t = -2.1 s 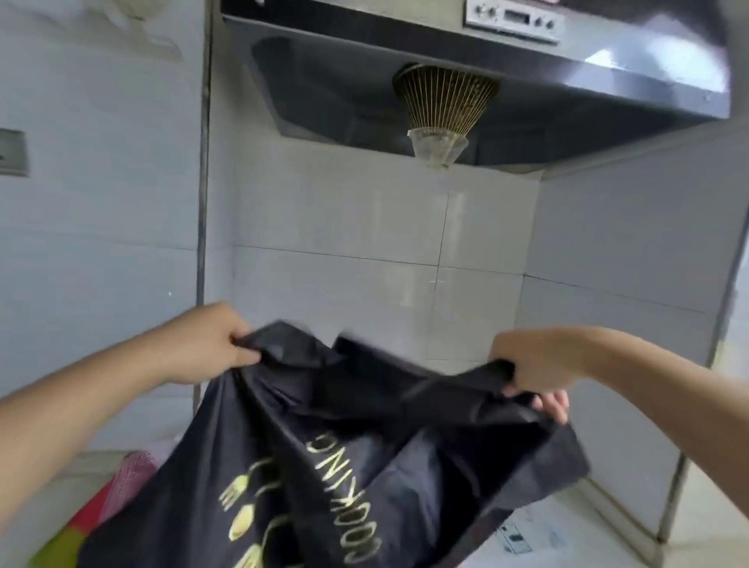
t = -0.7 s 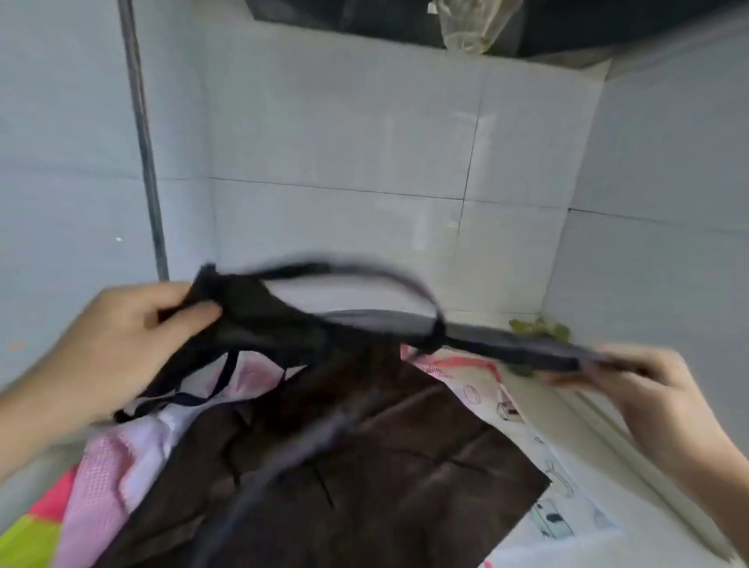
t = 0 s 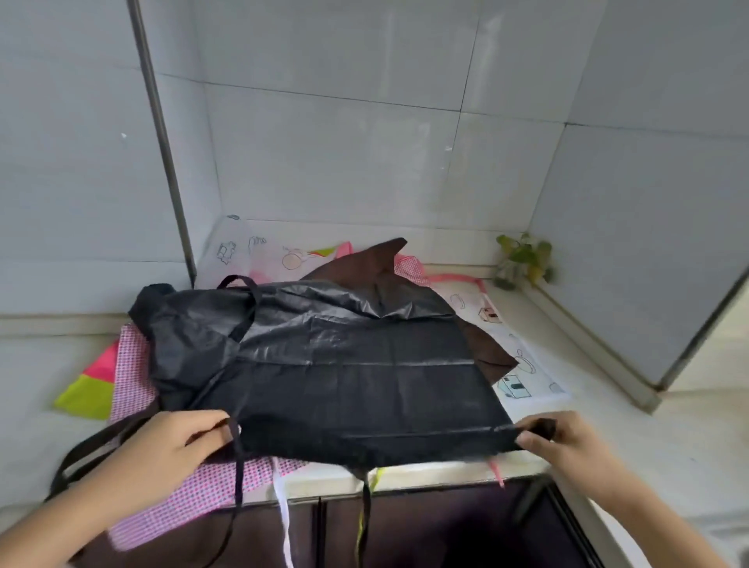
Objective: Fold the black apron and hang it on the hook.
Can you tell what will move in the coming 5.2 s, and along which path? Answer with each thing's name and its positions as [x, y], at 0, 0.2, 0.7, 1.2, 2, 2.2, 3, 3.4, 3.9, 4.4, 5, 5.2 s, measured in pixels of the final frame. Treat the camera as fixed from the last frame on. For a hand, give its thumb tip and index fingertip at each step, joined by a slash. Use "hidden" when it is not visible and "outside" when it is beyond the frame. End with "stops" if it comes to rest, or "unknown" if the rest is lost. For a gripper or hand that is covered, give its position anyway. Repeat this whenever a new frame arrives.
black apron with gold print: [328, 375] [333, 404] [333, 378] [319, 388] [320, 394] [328, 390] [316, 403] [307, 397] [313, 400] [310, 407] [316, 398] [315, 398]
left hand: [239, 433]/[247, 430] [238, 396]/[244, 407] [266, 299]/[256, 307] [269, 361]/[280, 355] [195, 402]/[201, 396] [194, 390]/[184, 408] [141, 449]/[162, 452] [33, 416]/[42, 411] [65, 426]/[18, 446] [240, 389]/[231, 373] [259, 382]/[261, 362] [265, 392]/[260, 361]
right hand: [520, 446]/[510, 450] [527, 409]/[515, 420] [477, 319]/[481, 326] [397, 387]/[398, 358] [418, 381]/[420, 355] [422, 381]/[424, 355] [348, 392]/[355, 364] [355, 389]/[357, 359] [358, 390]/[367, 360] [329, 353]/[332, 336] [316, 331]/[335, 328] [302, 359]/[314, 360]

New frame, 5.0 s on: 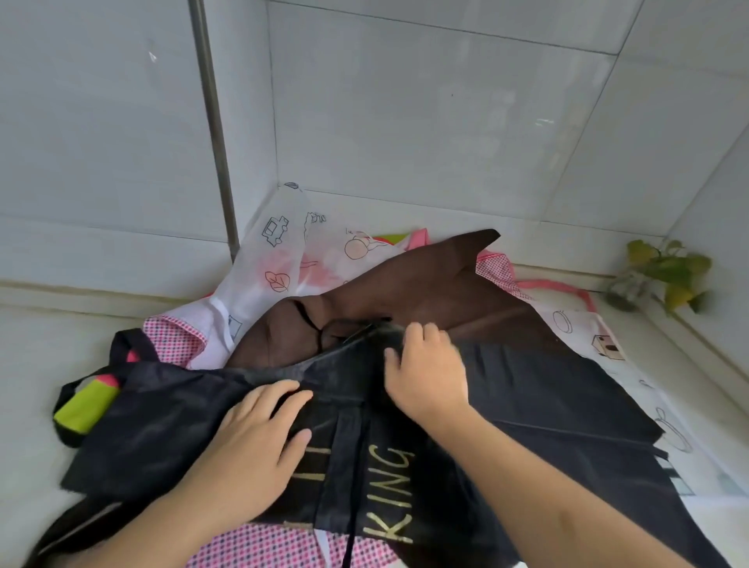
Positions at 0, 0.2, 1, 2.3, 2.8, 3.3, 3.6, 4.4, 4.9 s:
black apron with gold print: [380, 451] [380, 452] [359, 441] [404, 440] [393, 440] [419, 436] [405, 436] stops
left hand: [309, 424]/[312, 388] [315, 437]/[310, 386] [315, 447]/[303, 400] [254, 475]/[247, 494] [177, 384]/[221, 380] [401, 434]/[406, 399] [353, 423]/[352, 373] [383, 355]/[375, 356] [392, 210]/[386, 221]
right hand: [385, 352]/[408, 349] [365, 390]/[381, 395] [384, 435]/[378, 383] [629, 534]/[626, 550] [666, 425]/[661, 439] [458, 438]/[453, 400] [541, 442]/[532, 399] [478, 443]/[481, 438] [473, 441]/[477, 435]

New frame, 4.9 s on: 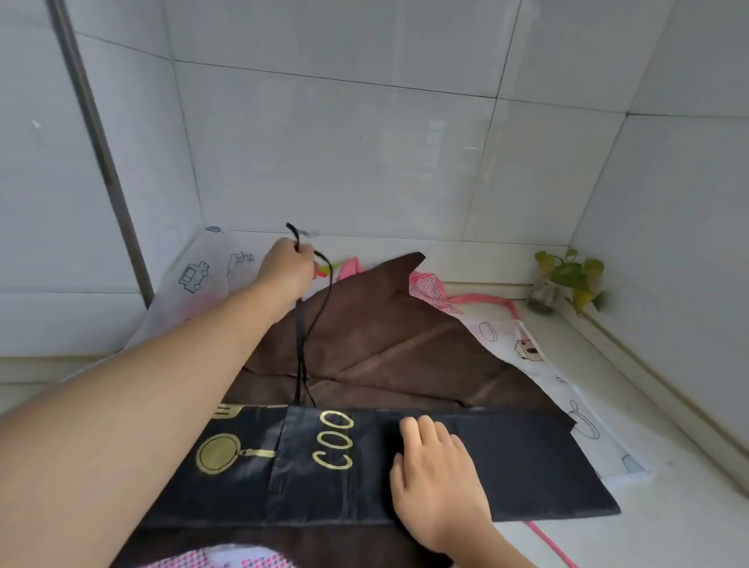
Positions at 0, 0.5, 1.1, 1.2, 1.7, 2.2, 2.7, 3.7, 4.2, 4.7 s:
black apron with gold print: [334, 466] [284, 447] [340, 466] [347, 469] [358, 481] [387, 474] [312, 479] [319, 483] [318, 494] [317, 493]
left hand: [307, 247]/[304, 256] [367, 470]/[367, 428] [330, 475]/[327, 436] [338, 495]/[340, 452] [353, 520]/[346, 454] [395, 526]/[384, 459] [406, 537]/[391, 460] outside [145, 495]/[160, 515] [150, 512]/[162, 547]
right hand: [400, 461]/[404, 454] [400, 453]/[402, 427] [544, 470]/[578, 452] [561, 482]/[602, 475] [592, 456]/[588, 455] [612, 475]/[606, 457] [430, 533]/[404, 479] [398, 513]/[379, 469] stops

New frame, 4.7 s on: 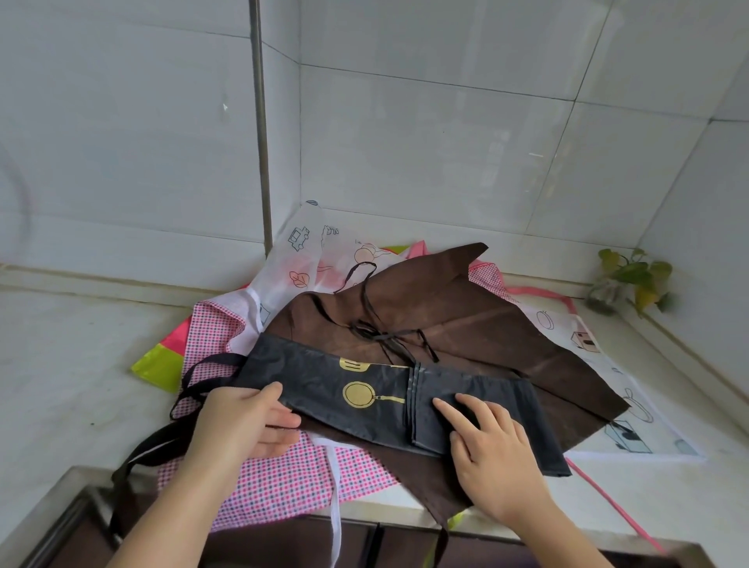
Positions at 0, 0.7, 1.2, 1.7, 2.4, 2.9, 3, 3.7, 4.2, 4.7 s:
black apron with gold print: [396, 404] [395, 405] [399, 403] [435, 400] [404, 391] [357, 375] [368, 382] [371, 381] [377, 390] [374, 391]
left hand: [279, 390]/[286, 416] [290, 406]/[294, 421] [309, 367]/[297, 361] [402, 358]/[413, 304] [326, 371]/[336, 380] [404, 420]/[408, 398] [411, 452]/[416, 425] [409, 446]/[410, 418] [363, 385]/[377, 382] [313, 401]/[320, 395]
right hand: [459, 433]/[442, 401] [458, 434]/[440, 402] [456, 433]/[438, 401] [447, 431]/[440, 390] [428, 370]/[433, 371] [411, 369]/[408, 360] [408, 362]/[407, 356] [431, 212]/[421, 211] [346, 321]/[322, 325] [422, 433]/[410, 406]

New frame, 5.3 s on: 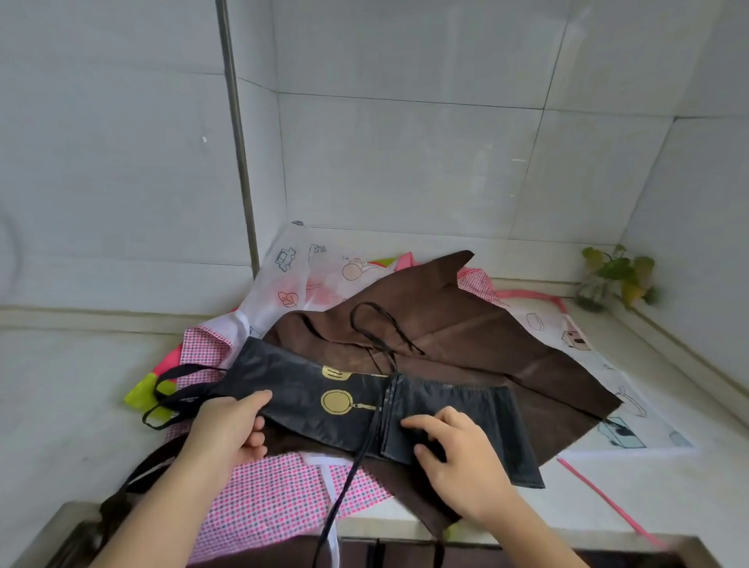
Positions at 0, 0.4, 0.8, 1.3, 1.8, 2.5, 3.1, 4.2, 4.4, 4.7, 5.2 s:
black apron with gold print: [369, 412] [383, 411] [440, 407] [431, 419] [422, 416] [425, 423] [440, 430] [448, 427] [452, 428] [457, 425] [443, 425]
left hand: [267, 396]/[260, 416] [276, 348]/[276, 379] [447, 434]/[446, 396] [428, 436]/[414, 394] [356, 390]/[335, 371] [397, 414]/[402, 374] [429, 457]/[422, 399] [404, 424]/[402, 394] [398, 422]/[399, 395] [408, 433]/[413, 392] [389, 413]/[374, 389]
right hand: [414, 448]/[402, 421] [415, 443]/[403, 418] [432, 457]/[430, 471] [452, 412]/[455, 404] [458, 431]/[454, 399] [450, 436]/[454, 405] [541, 427]/[564, 413] [521, 420]/[531, 434] [566, 423]/[579, 438] [571, 459]/[588, 441] [467, 450]/[460, 407]

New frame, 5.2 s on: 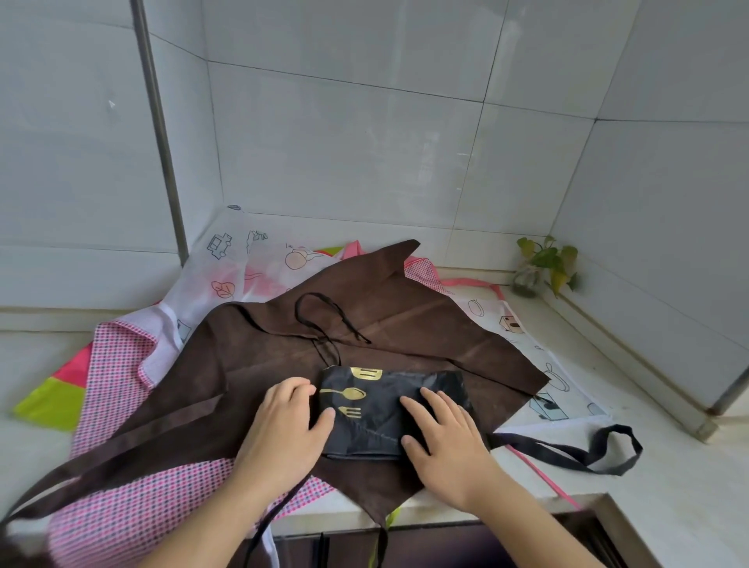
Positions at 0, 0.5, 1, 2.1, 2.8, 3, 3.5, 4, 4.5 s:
black apron with gold print: [386, 413] [389, 415] [428, 402] [437, 414] [407, 406] [411, 413] [402, 407] [394, 407] [430, 436]
left hand: [332, 405]/[316, 381] [358, 414]/[342, 407] [426, 396]/[418, 385] [426, 403]/[415, 409] [380, 395]/[396, 369] [362, 401]/[388, 398] [387, 411]/[393, 400] [383, 408]/[384, 392] [411, 414]/[424, 414]
right hand: [409, 436]/[403, 393] [409, 440]/[400, 396] [434, 443]/[413, 403] [460, 432]/[461, 387] [436, 421]/[420, 396] [436, 417]/[420, 397] [454, 393]/[441, 362] [416, 382]/[424, 391] [400, 356]/[408, 377]

